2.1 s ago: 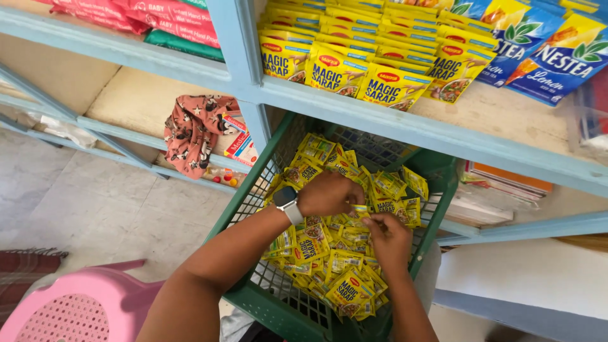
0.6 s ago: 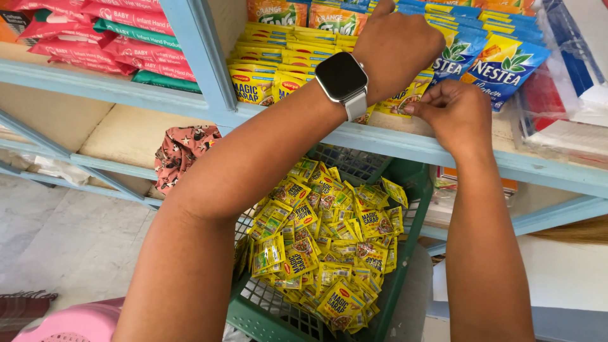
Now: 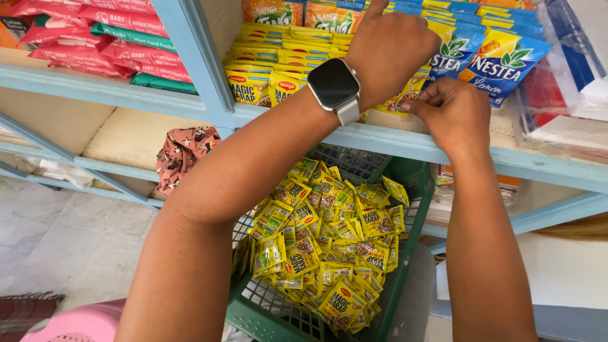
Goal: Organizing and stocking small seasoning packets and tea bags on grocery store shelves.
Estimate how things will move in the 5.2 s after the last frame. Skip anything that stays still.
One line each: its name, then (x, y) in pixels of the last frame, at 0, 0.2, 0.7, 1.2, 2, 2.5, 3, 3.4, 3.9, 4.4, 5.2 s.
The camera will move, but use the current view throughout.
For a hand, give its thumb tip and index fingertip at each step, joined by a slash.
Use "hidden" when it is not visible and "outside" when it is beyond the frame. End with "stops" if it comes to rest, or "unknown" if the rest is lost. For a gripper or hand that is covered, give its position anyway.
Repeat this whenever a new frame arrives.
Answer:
yellow Magic Sarap seasoning packet: (406, 93) (411, 98) (390, 86) (390, 86) (390, 86) (390, 86) (390, 86) hidden hidden hidden hidden
yellow Magic Sarap seasoning packet: hidden hidden hidden hidden (353, 222) (360, 233) (452, 135) (410, 100) (409, 97) (410, 95) (400, 95)
left hand: (415, 53)/(415, 55) (419, 66)/(425, 61) (349, 236)/(353, 229) (336, 226)/(340, 214) (338, 211)/(341, 208) (333, 211)/(344, 208) (378, 157)/(388, 143) (400, 75)/(417, 57) (401, 72)/(407, 63) (402, 71)/(406, 64) (388, 196)/(390, 186)
right hand: (405, 105)/(423, 103) (408, 104)/(426, 102) (377, 199)/(381, 200) (346, 220)/(348, 213) (363, 227)/(357, 223) (373, 235)/(380, 213) (464, 157)/(476, 156) (419, 101)/(427, 100) (410, 99)/(436, 88) (409, 99)/(432, 89) (444, 128)/(461, 134)

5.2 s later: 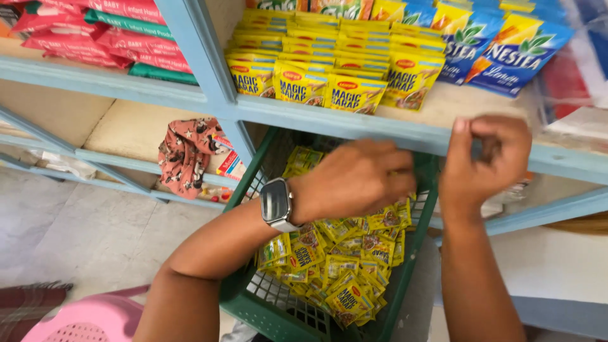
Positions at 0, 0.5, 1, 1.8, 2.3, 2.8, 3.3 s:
yellow Magic Sarap seasoning packet: hidden hidden (331, 222) (440, 172) (426, 77) (422, 77) (422, 74)
left hand: (397, 193)/(399, 182) (326, 221)/(329, 213) (318, 235)/(334, 213) (401, 170)/(414, 152) (413, 67)/(428, 50) (410, 55)/(415, 49) (405, 50)/(412, 44)
right hand: (456, 122)/(474, 128) (349, 212)/(345, 204) (340, 227)/(333, 213) (442, 173)/(455, 158) (425, 90)/(437, 89) (417, 86)/(434, 84) (412, 88)/(431, 86)

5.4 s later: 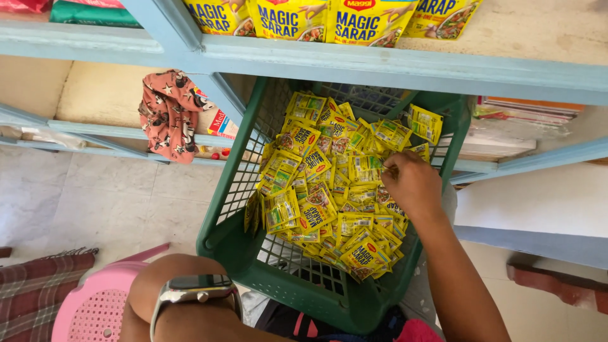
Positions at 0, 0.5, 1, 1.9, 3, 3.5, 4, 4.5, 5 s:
yellow Magic Sarap seasoning packet: (390, 174) (399, 193) (456, 149) (447, 16) (457, 17) (439, 9) stops
left hand: outside (385, 224)/(367, 201) (424, 146)/(427, 145) outside (450, 34)/outside (377, 175)/(383, 165) (353, 191)/(360, 169) (367, 195)/(363, 158) (367, 179)/(379, 163)
right hand: (386, 174)/(388, 166) (422, 205)/(433, 204) (475, 164)/(548, 117) (459, 29)/(488, 6) (461, 30)/(502, 9) (489, 97)/(508, 105) (370, 171)/(380, 150) (376, 169)/(388, 149) (390, 181)/(395, 172)

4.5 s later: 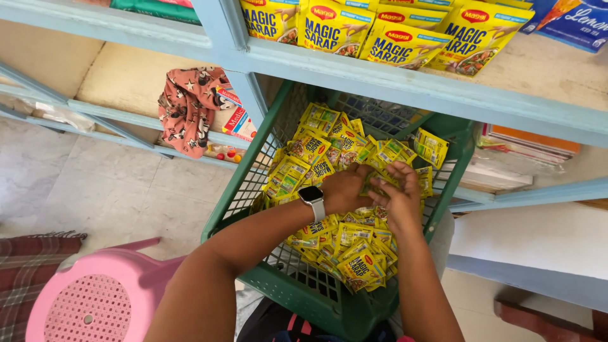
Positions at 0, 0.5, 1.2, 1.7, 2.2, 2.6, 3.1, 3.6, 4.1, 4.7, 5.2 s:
yellow Magic Sarap seasoning packet: (379, 181) (392, 185) (484, 61) (475, 48) (469, 49) stops
yellow Magic Sarap seasoning packet: hidden hidden hidden hidden hidden hidden hidden hidden (388, 187) (403, 191) (512, 76)
left hand: (374, 206)/(373, 170) (380, 189)/(393, 175) (437, 139)/(469, 93) (449, 149)/(469, 85) (437, 135)/(466, 83) (439, 145)/(467, 83) (409, 175)/(410, 163) (366, 211)/(372, 192) (390, 199)/(394, 174) (399, 190)/(402, 183) (429, 148)/(473, 121)
right hand: (384, 182)/(397, 164) (398, 195)/(404, 186) (504, 72)/(520, 73) (494, 66)/(516, 47) (485, 65)/(525, 36) (492, 58)/(536, 38) (420, 164)/(429, 159) (392, 194)/(389, 176) (393, 188)/(404, 178) (409, 195)/(414, 189) (542, 87)/(567, 84)

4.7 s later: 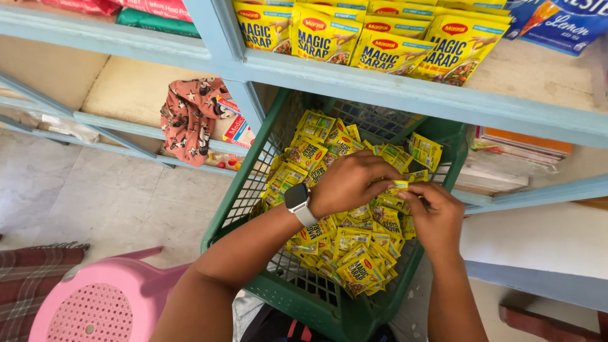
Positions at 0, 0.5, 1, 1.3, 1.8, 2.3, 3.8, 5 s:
yellow Magic Sarap seasoning packet: (396, 188) (492, 75) (453, 63) (450, 59) (451, 60) (464, 32) stops
yellow Magic Sarap seasoning packet: hidden hidden hidden hidden hidden hidden (494, 96) (453, 62)
left hand: (392, 187)/(395, 180) (417, 144)/(456, 117) (418, 134)/(440, 91) (414, 133)/(435, 90) (412, 141)/(436, 96) (384, 170)/(389, 163) (406, 144)/(447, 108) (406, 147)/(421, 85)
right hand: (403, 192)/(408, 187) (521, 85)/(543, 81) (477, 72)/(500, 66) (470, 72)/(507, 57) (479, 70)/(514, 59) (416, 168)/(424, 166) (506, 101)/(517, 105) (471, 68)/(483, 69)

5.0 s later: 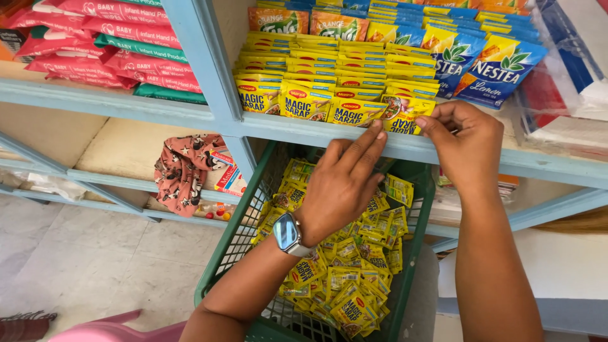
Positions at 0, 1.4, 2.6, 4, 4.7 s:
yellow Magic Sarap seasoning packet: hidden hidden hidden (374, 225) (399, 166)
left hand: (379, 182)/(383, 134) (360, 104)/(370, 97) (310, 109)/(307, 100) (360, 226)/(356, 220) (372, 168)/(371, 140)
right hand: (422, 119)/(430, 120) (423, 125)/(433, 123) (374, 207)/(377, 203) (372, 233)/(381, 217) (405, 171)/(411, 163)

